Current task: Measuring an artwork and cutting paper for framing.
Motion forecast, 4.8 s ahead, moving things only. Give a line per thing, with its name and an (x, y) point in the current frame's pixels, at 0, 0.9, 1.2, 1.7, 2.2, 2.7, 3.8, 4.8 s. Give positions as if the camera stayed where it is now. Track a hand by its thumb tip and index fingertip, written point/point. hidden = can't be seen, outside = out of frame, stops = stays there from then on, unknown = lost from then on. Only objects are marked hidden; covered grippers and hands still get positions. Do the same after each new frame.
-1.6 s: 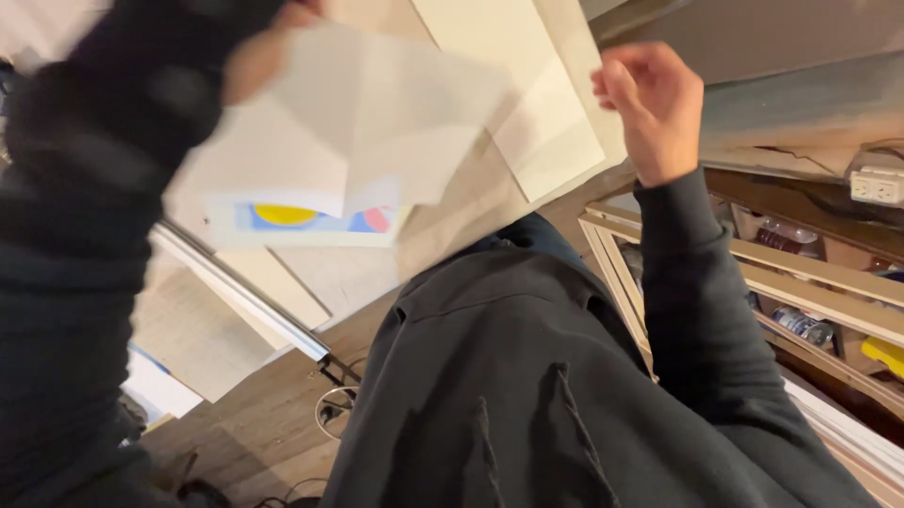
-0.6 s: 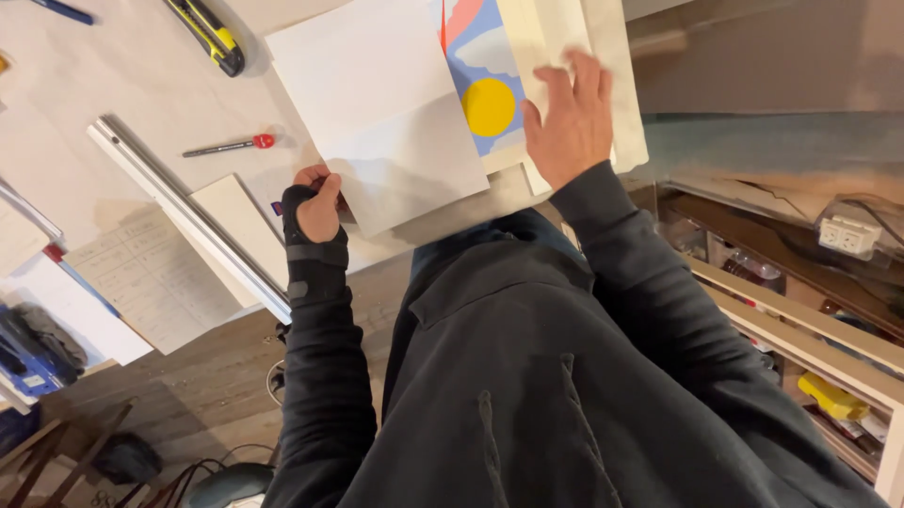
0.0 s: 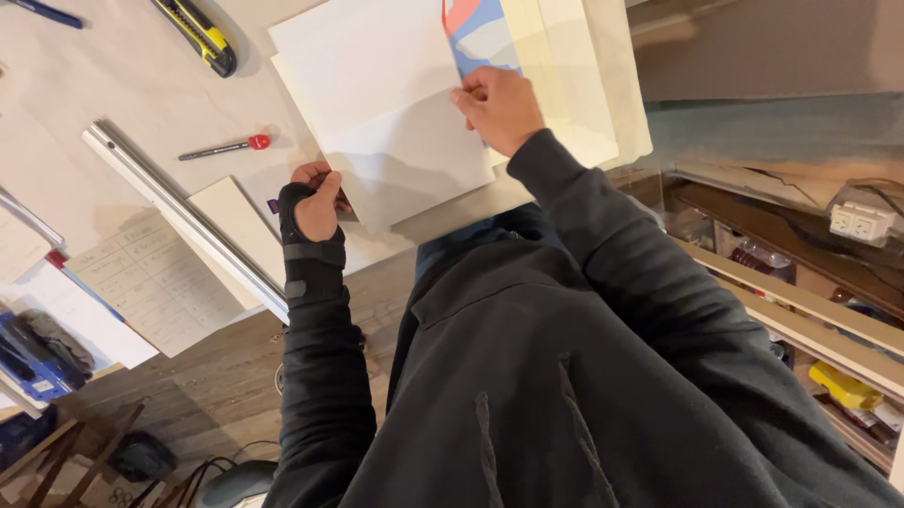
white creased paper sheet: (384, 107) (466, 81) (468, 80) (493, 62) stops
colorful art print: (473, 56) (383, 96) stops
aluminum straightedge ruler: (191, 226) (191, 226) (191, 226) (191, 226) (191, 226) (208, 231) (677, 80) (723, 129)
left hand: (332, 174)/(331, 168) (345, 177)/(327, 152) (344, 174)/(325, 148) (341, 174)/(325, 149) (244, 195)/(236, 178) (208, 223)/(168, 231) (524, 38)/(517, 23) (508, 131)/(539, 77)
right hand: (456, 92)/(465, 97) (544, 59)/(557, 62) (544, 51)/(559, 54) (566, 56)/(582, 56) (612, 176)/(617, 180) (608, 193)/(615, 194) (562, 165)/(540, 164) (664, 203)/(655, 197)

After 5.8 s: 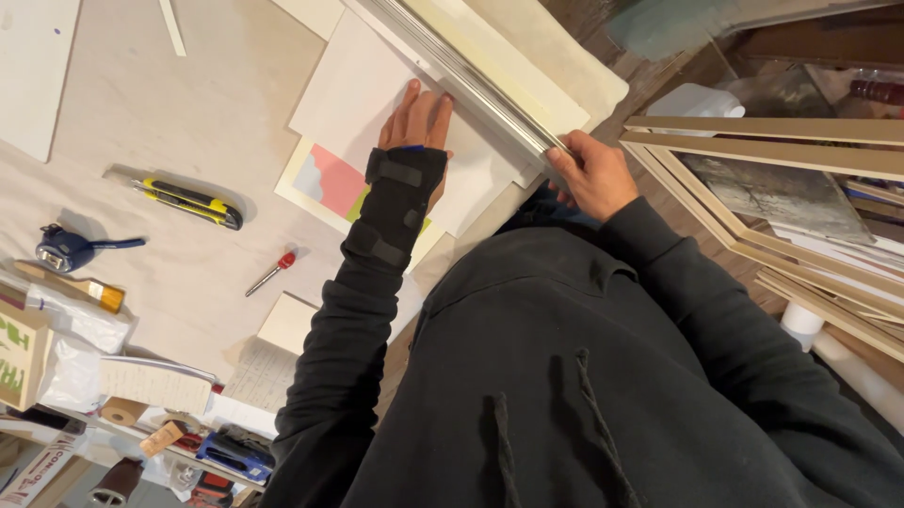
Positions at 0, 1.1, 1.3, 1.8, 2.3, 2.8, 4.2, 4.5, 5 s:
aluminum straightedge ruler: (455, 78) (459, 95) stops
left hand: (448, 152)/(446, 102) (464, 147)/(451, 78) (463, 146)/(450, 76) (466, 147)/(452, 76) (464, 148)/(450, 73) (463, 146)/(449, 75) (465, 146)/(450, 72) (466, 146)/(452, 73) (468, 139)/(452, 75)
right hand: (551, 152)/(552, 157) (556, 167)/(558, 185) (557, 165)/(557, 182) (554, 164)/(558, 187) (554, 163)/(557, 184) (555, 163)/(557, 186) (555, 163)/(558, 187) (555, 164)/(557, 184) (558, 166)/(575, 178)

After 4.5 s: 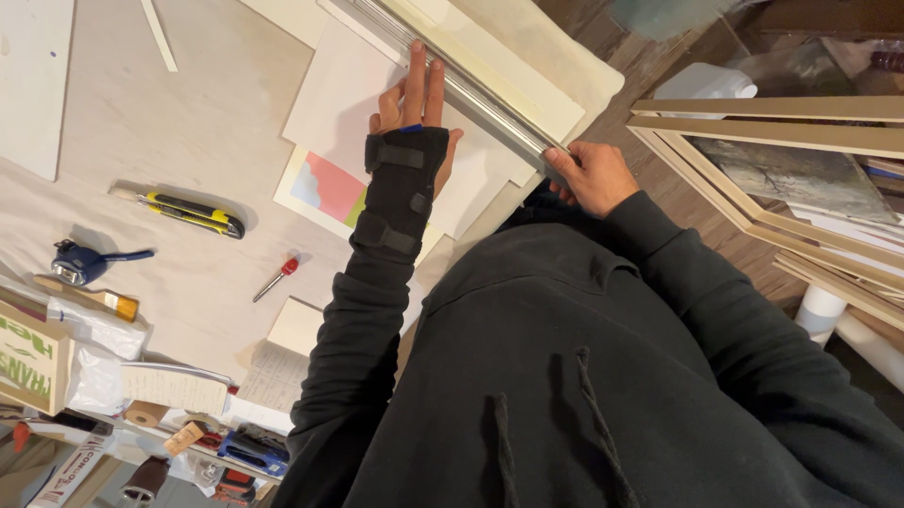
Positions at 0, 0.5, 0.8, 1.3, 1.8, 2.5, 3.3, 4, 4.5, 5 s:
aluminum straightedge ruler: (445, 85) (448, 82) (468, 73) stops
yellow and black utility knife: (189, 212) (189, 212) (189, 212) (167, 239) (194, 216) outside (415, 16) (417, 13) (446, 40) (506, 85)
left hand: (456, 137)/(434, 64) (457, 131)/(435, 66) (464, 111)/(420, 61) (433, 98)/(420, 75) (488, 116)/(425, 74) (498, 110)/(394, 37) (509, 116)/(394, 30) (510, 120)/(395, 31) (507, 120)/(402, 31) (509, 116)/(393, 40)
right hand: (548, 151)/(553, 171) (552, 152)/(571, 163) (453, 104)/(463, 90) (207, 272)/(187, 253) (200, 224)/(185, 203) outside (416, 49)/outside (418, 47)/outside (450, 75)/(405, 30) (513, 119)/(474, 75)

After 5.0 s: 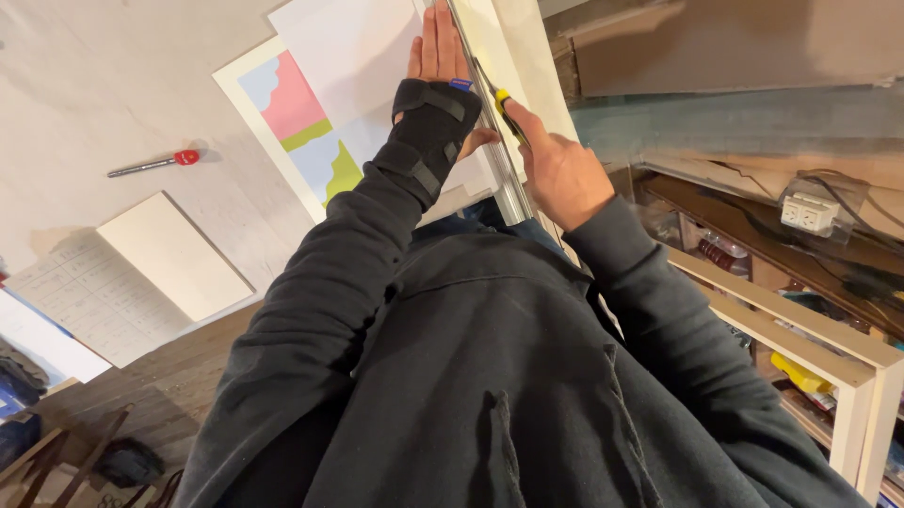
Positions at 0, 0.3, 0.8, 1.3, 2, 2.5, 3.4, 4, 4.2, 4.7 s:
aluminum straightedge ruler: (477, 87) (477, 87) (477, 87) (477, 87) (477, 87) (477, 87) (477, 87) (477, 87) (530, 75) (523, 58)
yellow and black utility knife: (514, 120) (527, 157) (542, 197) (565, 192) (572, 164) (608, 178) (429, 152) (27, 77) (22, 57) (91, 54)
left hand: (499, 143)/(448, 22) (501, 139)/(448, 22) (501, 133)/(445, 15) (503, 136)/(442, 14) (435, 37)/(424, 13) outside (246, 217)/(248, 204) (141, 114)/(117, 108) (107, 102)/(79, 86) (100, 110)/(32, 69)
right hand: (522, 150)/(515, 100) (535, 187)/(527, 137) (549, 223)/(543, 179) (565, 219)/(573, 170) (564, 190)/(580, 143) (600, 207)/(625, 167) (436, 189)/(450, 167) (547, 177)/(572, 168) (566, 192)/(596, 185) (587, 188)/(585, 175)

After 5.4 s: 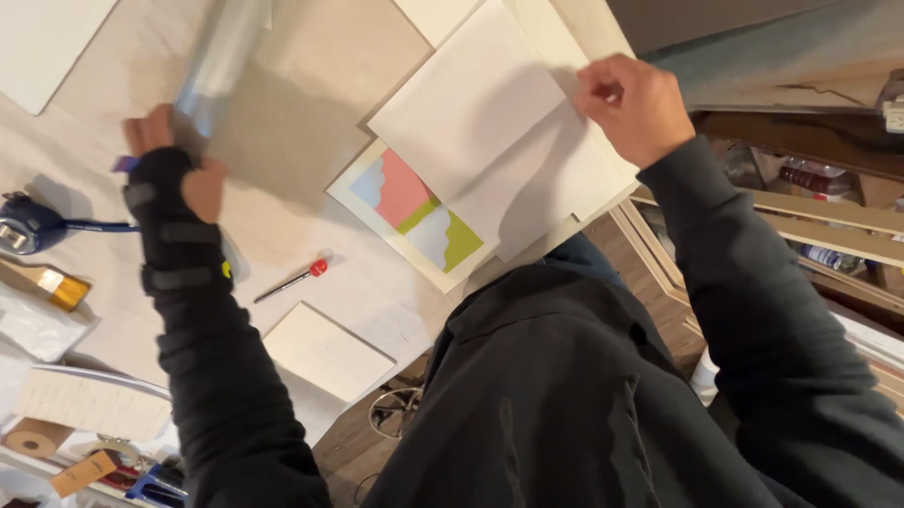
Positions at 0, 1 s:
white creased paper sheet: (497, 130) (704, 89)
colorful art print: (418, 212) (451, 162)
aluminum straightedge ruler: (226, 56) (148, 117)
left hand: (197, 157)/(171, 105) (370, 153)/(355, 123)
right hand: (582, 92)/(587, 74) (799, 62)/(790, 69)

